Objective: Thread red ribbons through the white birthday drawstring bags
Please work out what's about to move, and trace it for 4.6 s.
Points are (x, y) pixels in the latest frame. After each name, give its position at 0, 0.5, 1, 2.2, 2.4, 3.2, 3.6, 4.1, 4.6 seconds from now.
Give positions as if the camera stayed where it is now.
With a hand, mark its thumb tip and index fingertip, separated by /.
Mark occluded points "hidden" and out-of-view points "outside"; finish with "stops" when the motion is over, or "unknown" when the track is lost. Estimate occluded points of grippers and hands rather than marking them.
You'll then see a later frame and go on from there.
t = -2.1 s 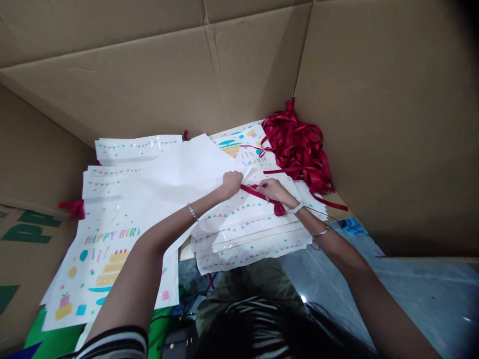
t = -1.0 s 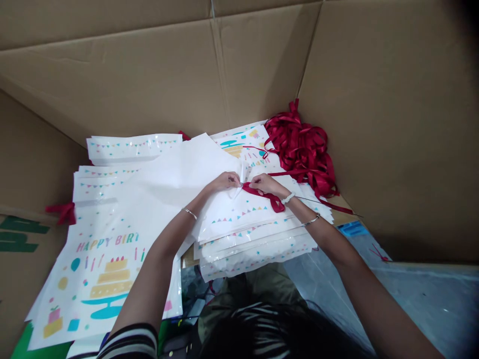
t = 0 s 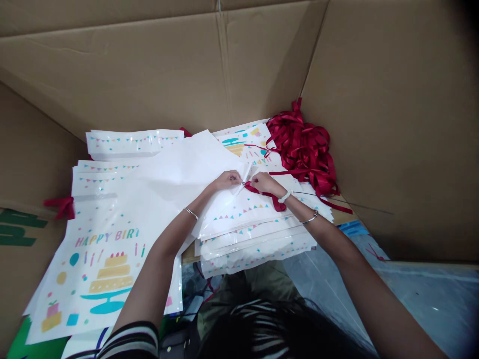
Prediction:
white birthday drawstring bag: (178, 184) (178, 185) (178, 186) (176, 190) (178, 196) (187, 204) stops
red ribbon: (267, 194) (270, 194) (270, 193) (267, 194) (265, 189) (264, 183) (250, 177) (263, 176) (263, 176)
thin metal threading wire: (317, 195) (328, 195) (330, 194) (318, 200) (306, 193) (293, 178) (284, 178) (276, 179) (283, 181)
right hand: (244, 182)/(247, 181) (245, 181)/(247, 179) (245, 180)/(248, 179) (246, 183)/(250, 188) (240, 175)/(243, 176) (237, 171)/(239, 170) (241, 169)/(245, 168) (286, 184)/(286, 185) (290, 182)/(289, 183)

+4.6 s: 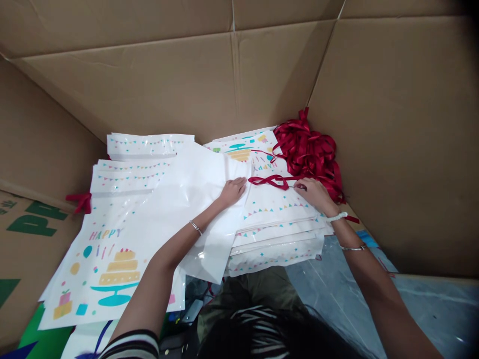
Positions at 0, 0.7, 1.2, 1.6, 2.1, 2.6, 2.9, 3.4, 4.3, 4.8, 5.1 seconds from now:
white birthday drawstring bag: (194, 204) (194, 206) (194, 207) (194, 206) (193, 206) (194, 206) (193, 206) (194, 206) (202, 214) (207, 215) (209, 215)
red ribbon: (269, 182) (267, 184) (260, 184) (254, 179) (264, 172) (268, 173) (270, 177) (268, 177) (268, 177) (269, 176) (264, 178)
thin metal threading wire: (288, 186) (274, 186) (276, 185) (277, 185) (278, 184) (278, 184) (278, 184) (277, 185) (272, 183) (273, 183) hidden
left hand: (244, 186)/(248, 181) (245, 186)/(249, 181) (244, 186)/(248, 181) (244, 186)/(249, 180) (243, 186)/(249, 181) (243, 186)/(248, 181) (243, 186)/(249, 181) (245, 187)/(250, 181) (258, 190)/(255, 179) stops
right hand: (296, 188)/(295, 188) (282, 187)/(281, 188) (258, 183)/(259, 182) (257, 174)/(253, 173) (279, 157)/(273, 158) (287, 164)/(286, 158) (292, 183)/(291, 174) (292, 185)/(290, 189) (279, 180)/(276, 184) (283, 182)/(281, 185) (268, 180)/(267, 183)

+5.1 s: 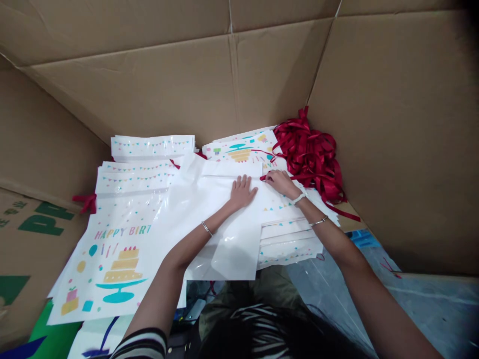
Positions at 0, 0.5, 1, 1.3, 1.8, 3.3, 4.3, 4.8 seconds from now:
white birthday drawstring bag: (210, 214) (215, 215) (220, 217) (228, 219) (232, 219) (248, 220) stops
red ribbon: (264, 177) (266, 177) (275, 180) (280, 180) (283, 180) (203, 181) stops
left hand: (256, 188)/(250, 178) (255, 188)/(251, 178) (264, 191)/(258, 180) (273, 191)/(266, 180) (275, 191)/(267, 180) (203, 182)/(203, 182) stops
right hand: (268, 180)/(267, 182) (275, 179)/(273, 182) (288, 182)/(286, 184) (285, 181)/(282, 184) (288, 186)/(286, 186) (291, 187)/(295, 183) (271, 187)/(271, 181) (272, 188)/(271, 179)

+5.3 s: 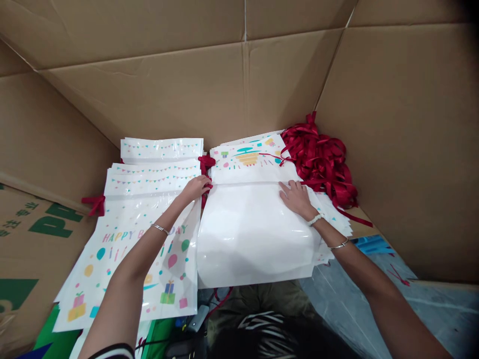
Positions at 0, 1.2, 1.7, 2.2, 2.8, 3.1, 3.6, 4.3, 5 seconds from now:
red ribbon: (208, 186) (206, 185) (206, 185) (199, 177) (204, 186) (204, 186) (205, 188) (198, 186) (190, 187)
thin metal threading wire: hidden hidden hidden (181, 175) (162, 151) (234, 153) (246, 166) stops
left hand: (208, 188)/(210, 188) (211, 183)/(201, 186) (206, 189)/(208, 187) (173, 175)/(170, 170) (119, 161)/(114, 156) (192, 160)/(187, 155) (219, 197)/(213, 199) (206, 186)/(203, 186) (197, 186)/(195, 185)
right hand: (282, 191)/(280, 183) (282, 191)/(280, 183) (282, 191)/(280, 183) (282, 191)/(280, 184) (282, 191)/(280, 184) (282, 192)/(280, 184) (284, 193)/(282, 185) (283, 192)/(281, 184) (280, 176)/(286, 181)

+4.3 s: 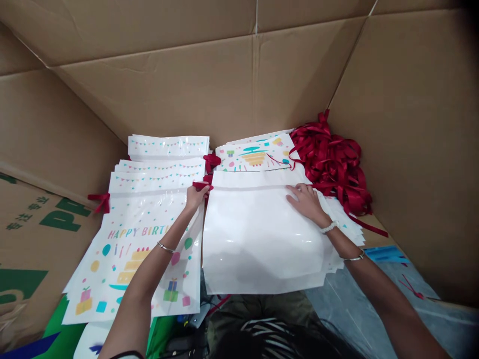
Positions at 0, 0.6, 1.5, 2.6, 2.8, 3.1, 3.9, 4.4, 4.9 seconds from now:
white birthday drawstring bag: (264, 230) (258, 225) stops
left hand: (210, 186)/(208, 186) (201, 185)/(199, 184) (202, 185)/(199, 184) (205, 191)/(198, 183) (205, 191)/(199, 183) (203, 188)/(198, 184) (199, 185)/(196, 187) (190, 183)/(193, 190) (192, 187)/(192, 191)
right hand: (290, 194)/(288, 186) (288, 177)/(294, 184) (292, 176)/(292, 178) (291, 176)/(294, 177) (292, 176)/(293, 178) (291, 177)/(294, 178) (290, 177)/(295, 178) (291, 177)/(295, 178) (283, 180)/(288, 172)

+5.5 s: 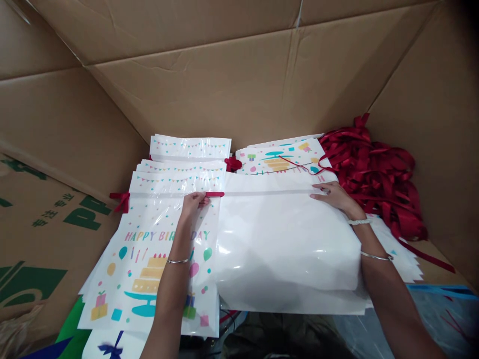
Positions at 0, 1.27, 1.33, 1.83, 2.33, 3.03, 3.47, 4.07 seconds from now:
red ribbon: hidden hidden hidden hidden hidden (352, 120) (310, 162) (252, 220)
left hand: (207, 192)/(206, 197) (203, 194)/(203, 197) (203, 194)/(203, 197) (192, 190)/(194, 194) (196, 186)/(198, 189) (234, 177)/(235, 182) (271, 141)/(267, 139) (196, 161)/(209, 153)
right hand: (310, 195)/(312, 188) (308, 197)/(305, 189) (309, 197)/(306, 189) (319, 181)/(312, 177) (318, 169)/(314, 166) (355, 84)/(352, 92) unknown

